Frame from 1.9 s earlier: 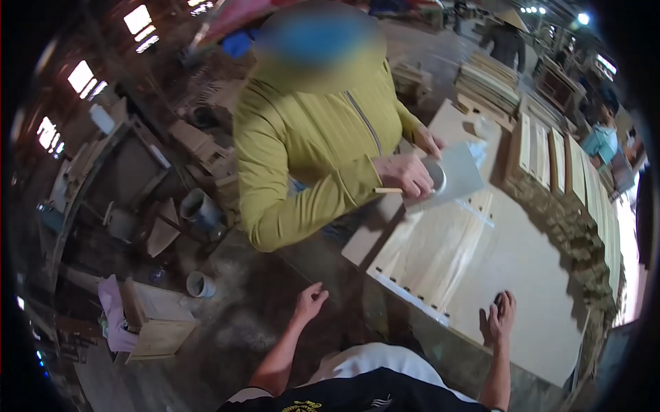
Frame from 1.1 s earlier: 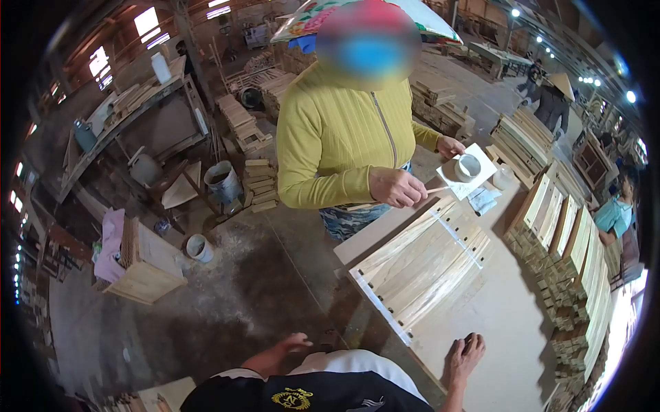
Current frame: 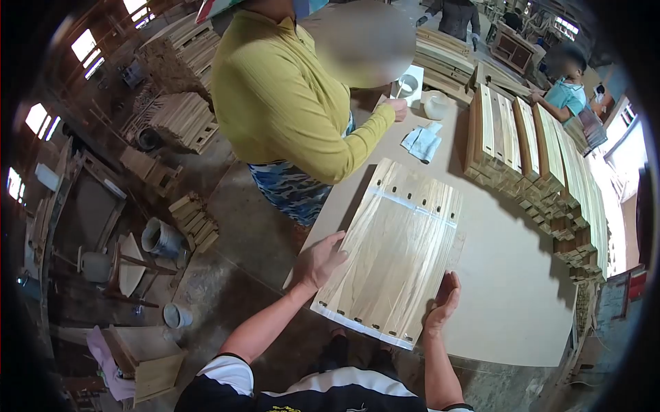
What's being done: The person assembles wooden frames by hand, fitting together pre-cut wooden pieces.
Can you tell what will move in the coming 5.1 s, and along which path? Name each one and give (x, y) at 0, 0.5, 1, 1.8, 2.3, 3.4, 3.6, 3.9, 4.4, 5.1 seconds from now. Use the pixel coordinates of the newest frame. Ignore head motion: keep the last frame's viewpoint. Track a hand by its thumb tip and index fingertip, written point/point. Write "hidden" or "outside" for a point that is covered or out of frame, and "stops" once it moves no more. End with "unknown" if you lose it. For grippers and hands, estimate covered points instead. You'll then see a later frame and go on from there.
bundle of long mortised wooden rails: (390, 254) (394, 281) (372, 378) outside outside outside stops
left hand: (341, 250)/(340, 232) (354, 273)/(360, 252) outside/(320, 395) outside outside outside stops
right hand: (458, 289)/(451, 271) (465, 281)/(453, 269) (433, 347)/(409, 335) outside outside outside outside outside outside outside

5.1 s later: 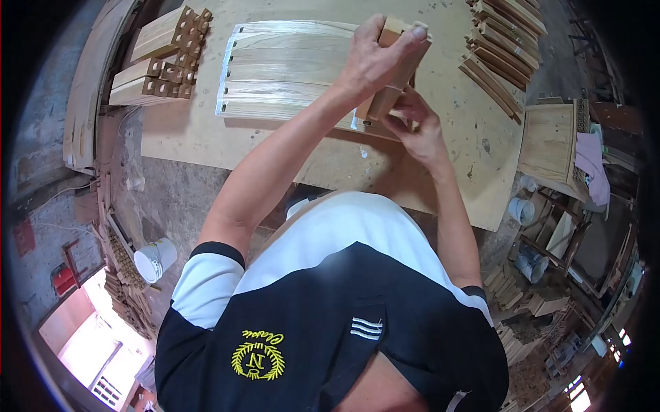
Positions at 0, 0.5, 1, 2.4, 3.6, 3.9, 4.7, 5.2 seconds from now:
pair of short wooden slats: (394, 72) (378, 101) (387, 111) (367, 115) stops
wide tenoned wooden crosspiece: hidden hidden hidden (125, 137) (160, 104) (159, 107) (155, 121) (123, 114)
left hand: (421, 34)/(399, 38) (396, 105)/(371, 78) (393, 131)/(374, 82) (157, 116)/(172, 108) (170, 96)/(169, 81) (174, 100)/(171, 82) (184, 87)/(170, 76) (185, 104)/(181, 82)
right hand: (386, 113)/(395, 89) (381, 126)/(382, 110) (386, 139)/(390, 129) (201, 141)/(208, 131) (231, 121)/(224, 95) (238, 116)/(230, 95) (146, 95)/(157, 89) (136, 108)/(146, 91)

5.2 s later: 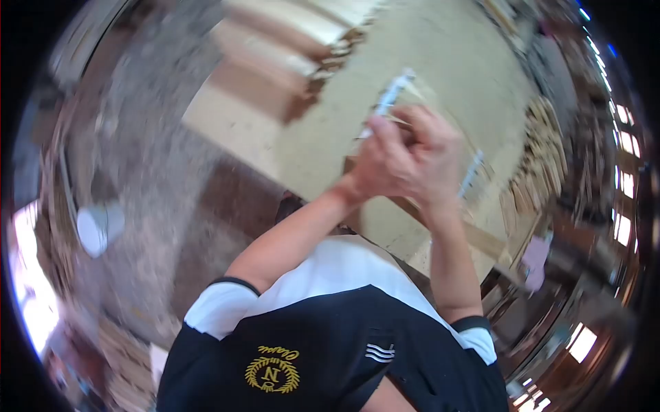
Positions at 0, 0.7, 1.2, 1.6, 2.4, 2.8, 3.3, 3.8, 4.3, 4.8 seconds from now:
wide tenoned wooden crosspiece: (390, 139) (383, 152) stops
long mortised wooden rail: hidden hidden hidden (431, 183) (494, 219) (494, 228) (506, 244) (507, 246) (519, 270) (501, 238)
left hand: (422, 179)/(427, 146) (351, 122)/(351, 114) (345, 126)/(346, 110) (374, 104)/(376, 107) (460, 141)/(464, 125) (438, 151)/(452, 128) (484, 189)/(496, 149) (504, 258)/(506, 237) (528, 285)/(541, 233) (512, 257)/(484, 220)
right hand: (374, 125)/(395, 114) (470, 241)/(463, 238) (470, 227)/(462, 225) (478, 229)/(475, 226) (539, 279)/(538, 267) (530, 270)/(531, 259) (530, 268)/(530, 261) (480, 245)/(505, 234) (478, 251)/(505, 241) (478, 249)/(499, 241)

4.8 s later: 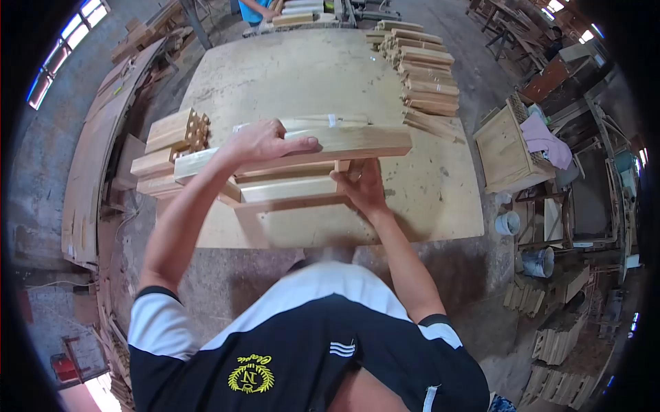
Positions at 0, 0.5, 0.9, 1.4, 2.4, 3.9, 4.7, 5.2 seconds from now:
bundle of long mortised wooden rails: (299, 129) (299, 129) (299, 129) (287, 131) (291, 165) stops
pair of short wooden slats: (349, 168) (337, 97) (321, 60) hidden hidden hidden hidden hidden
wide tenoned wooden crosspiece: (229, 193) (238, 107) (247, 65) hidden hidden hidden hidden hidden
long mortised wooden rail: (294, 192) (306, 98) (295, 46) (283, 56) hidden hidden hidden hidden
long mortised wooden rail: (297, 147) (281, 99) (286, 77) hidden hidden hidden hidden hidden
pair of short wooden slats: (432, 126) (432, 126) (432, 126) (430, 129) (382, 135) (343, 128) (345, 126) (335, 131)
left hand: (313, 144)/(271, 155) (281, 107)/(253, 101) (292, 73)/(280, 60) (313, 123)/(302, 118) (333, 129)/(320, 112) (350, 94)/(343, 99) (358, 118)/(346, 118) (362, 127)/(349, 120)
right hand: (333, 175)/(353, 149) (357, 118)/(376, 99) (435, 126)/(435, 136) (432, 121)/(431, 131) (378, 151)/(379, 144) (348, 155)/(350, 147) (349, 158)/(348, 149) (355, 164)/(355, 154)

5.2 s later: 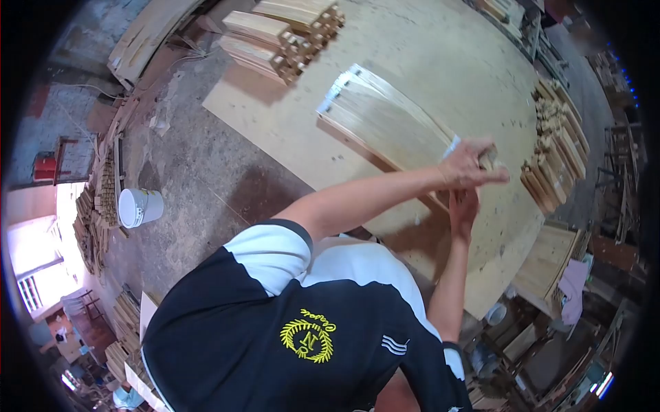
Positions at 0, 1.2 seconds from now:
pair of short wooden slats: (481, 165) (409, 122)
left hand: (498, 180)/(492, 159) (272, 77)/(285, 76)
right hand: (453, 186)/(460, 178) (305, 54)/(311, 57)

